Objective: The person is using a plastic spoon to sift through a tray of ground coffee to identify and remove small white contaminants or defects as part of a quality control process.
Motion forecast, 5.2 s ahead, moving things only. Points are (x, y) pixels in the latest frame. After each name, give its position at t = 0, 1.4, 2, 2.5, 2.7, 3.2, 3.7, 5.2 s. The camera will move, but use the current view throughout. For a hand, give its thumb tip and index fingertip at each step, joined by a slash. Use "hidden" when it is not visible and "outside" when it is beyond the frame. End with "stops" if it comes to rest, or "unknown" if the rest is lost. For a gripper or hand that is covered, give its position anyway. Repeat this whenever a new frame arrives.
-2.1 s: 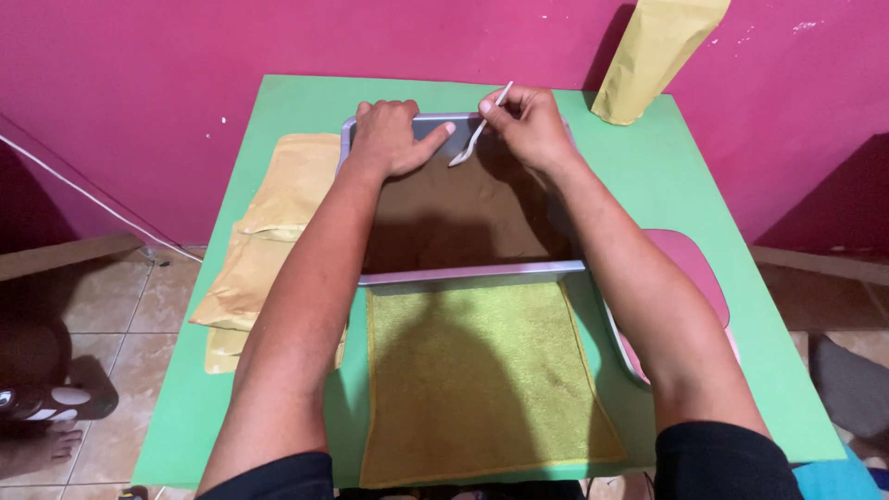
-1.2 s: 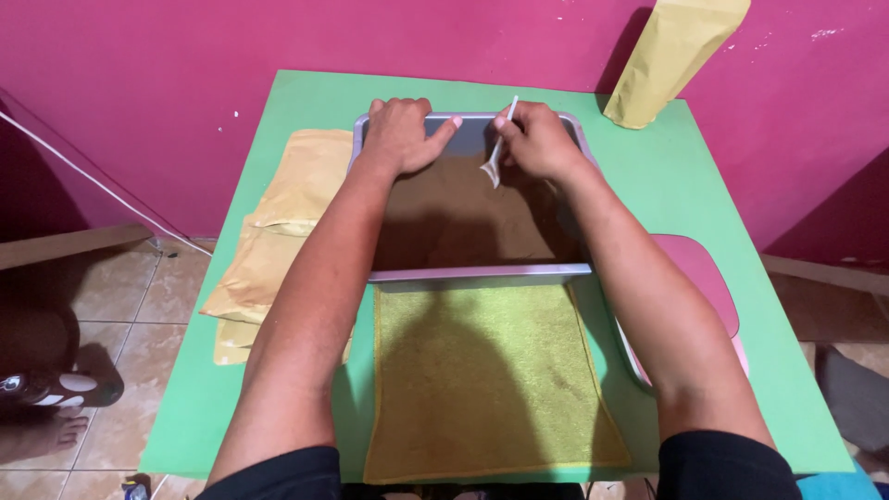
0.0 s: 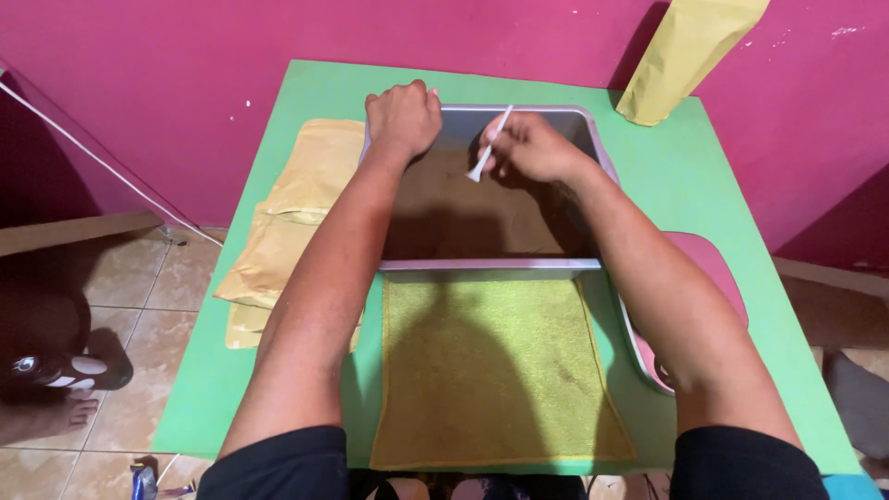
white plastic spoon: (488, 150) (485, 159) (474, 146) (484, 157) (473, 177) (475, 173) (472, 172) (480, 170)
flat kraft paper pouch: (318, 169) (318, 169) (318, 169) (318, 169) (318, 169) (320, 171) (296, 224) (304, 213)
left hand: (432, 91)/(419, 105) (439, 99)/(432, 116) (438, 112)/(427, 109) (427, 101)/(431, 93) (381, 101)/(392, 76) (320, 212)/(318, 204) (281, 243)/(271, 245) (337, 264)/(334, 243)
right hand: (484, 131)/(483, 152) (483, 144)/(475, 147) (480, 124)/(473, 127) (480, 138)/(478, 151) (468, 161)/(468, 176) (470, 157)/(467, 163) (468, 154)/(465, 161) (476, 151)/(472, 159)

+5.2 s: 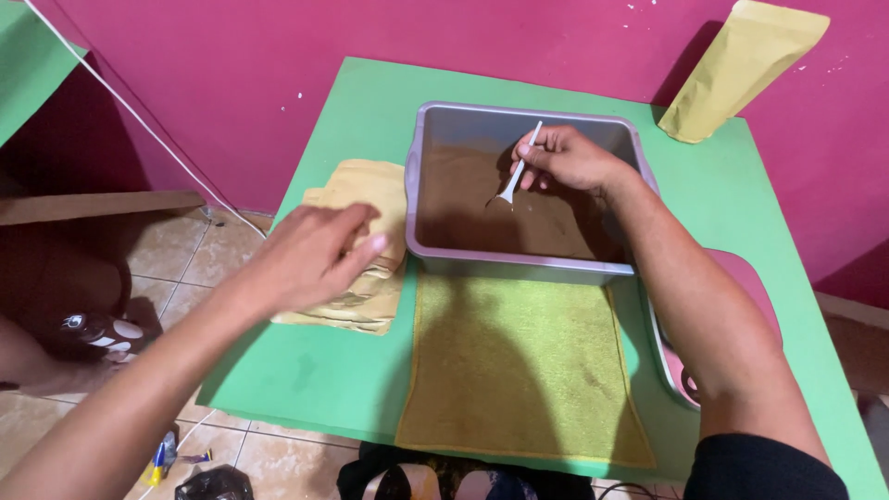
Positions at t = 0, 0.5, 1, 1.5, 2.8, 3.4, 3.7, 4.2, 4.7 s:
white plastic spoon: (520, 168) (503, 158) (509, 164) (514, 145) (469, 141) (469, 163) (471, 158) (475, 128) (473, 149)
left hand: (381, 241)/(377, 222) (520, 83)/(490, 87) (499, 102)/(471, 113) (490, 87)/(475, 104) (466, 57)/(458, 85) (471, 87)/(466, 92) (457, 93)/(466, 86) (467, 100)/(465, 90) (449, 91)/(466, 75)
right hand: (518, 148)/(513, 157) (507, 136)/(504, 151) (506, 148)/(503, 161) (521, 124)/(516, 132) (470, 130)/(470, 142) (464, 162)/(460, 160) (468, 152)/(461, 154) (480, 119)/(475, 122) (477, 137)/(471, 138)

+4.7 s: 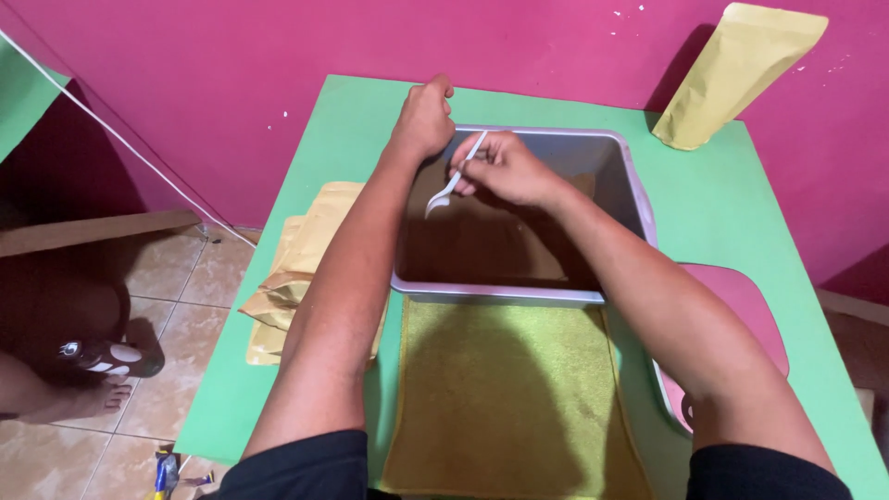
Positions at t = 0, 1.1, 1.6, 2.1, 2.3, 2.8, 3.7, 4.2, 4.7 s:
white plastic spoon: (457, 176) (432, 227) (441, 211) (441, 182) (455, 168) (471, 141) (440, 210) (489, 156) (501, 163)
left hand: (433, 113)/(450, 96) (468, 110)/(459, 117) (464, 112)/(456, 116) (465, 116)/(458, 119) (464, 109)/(462, 110) (450, 103)/(450, 107) (464, 100)/(455, 108) (474, 105)/(457, 117) (473, 108)/(456, 115)
right hand: (460, 164)/(454, 165) (433, 206)/(421, 206) (437, 201)/(435, 203) (441, 176)/(434, 181) (458, 156)/(457, 167) (475, 130)/(472, 140) (437, 206)/(436, 218) (481, 155)/(487, 164) (495, 150)/(500, 158)

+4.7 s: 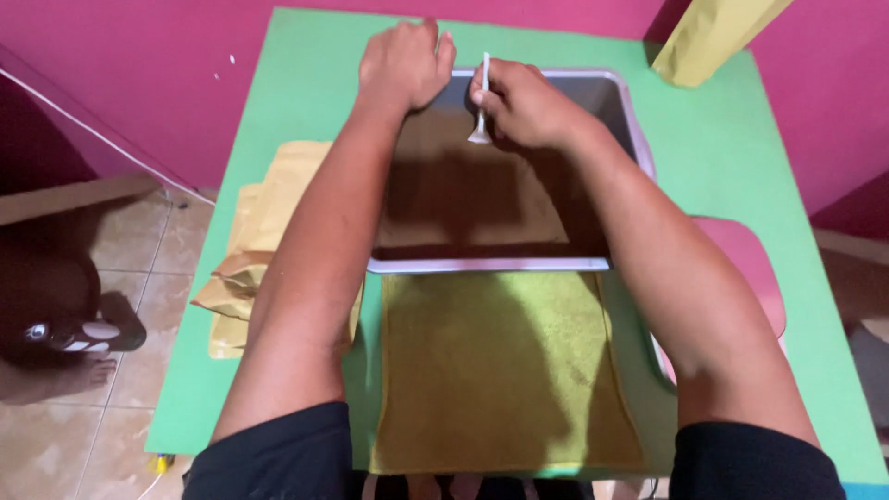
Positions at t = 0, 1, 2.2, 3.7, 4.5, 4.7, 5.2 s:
white plastic spoon: (482, 106) (473, 142) (503, 127) (464, 94) (476, 110) (452, 147) (466, 122)
right hand: (475, 90)/(481, 99) (463, 137)/(465, 142) (499, 113)/(498, 118) (461, 83)/(463, 92) (470, 97)/(468, 106) (440, 139)/(444, 142) (463, 125)/(462, 126)

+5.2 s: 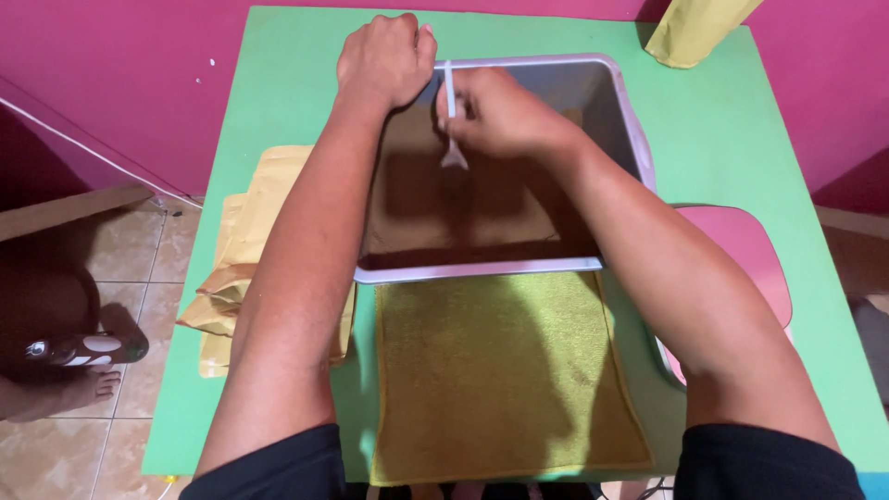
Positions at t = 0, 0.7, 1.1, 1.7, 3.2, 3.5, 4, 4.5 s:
white plastic spoon: (451, 118) (450, 106) (441, 150) (453, 135) (507, 104) (513, 124) (511, 124) (538, 81)
right hand: (449, 122)/(448, 122) (446, 108)/(446, 113) (433, 145)/(434, 146) (445, 140)/(449, 137) (515, 108)/(506, 121) (525, 116)/(515, 127) (519, 141)/(512, 149) (549, 106)/(542, 111)

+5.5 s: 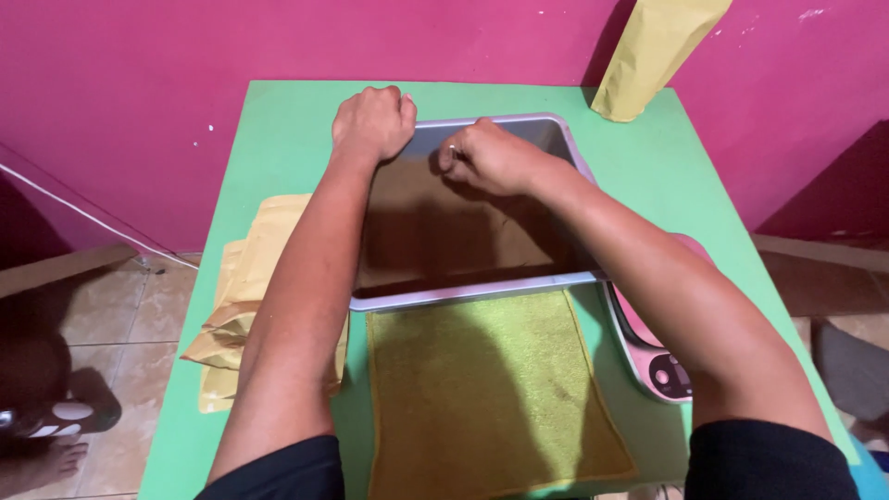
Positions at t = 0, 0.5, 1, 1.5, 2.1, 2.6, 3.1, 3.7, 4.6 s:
white plastic spoon: (453, 153) (419, 172) (407, 183) (380, 160) (435, 168) (497, 150) (499, 163) (509, 164) (438, 160)
left hand: (405, 98)/(391, 117) (405, 98)/(391, 117) (391, 96)/(388, 104) (371, 77)/(378, 81) (389, 90)/(380, 81) (395, 98)/(383, 100) (372, 99)/(385, 80) (369, 91)/(380, 66) (420, 102)/(400, 109)
right hand: (459, 175)/(450, 187) (436, 182)/(425, 194) (418, 180)/(410, 198) (377, 160)/(373, 178) (445, 165)/(436, 183) (505, 154)/(500, 164) (508, 175)/(507, 181) (517, 176)/(511, 185) (430, 168)/(444, 164)

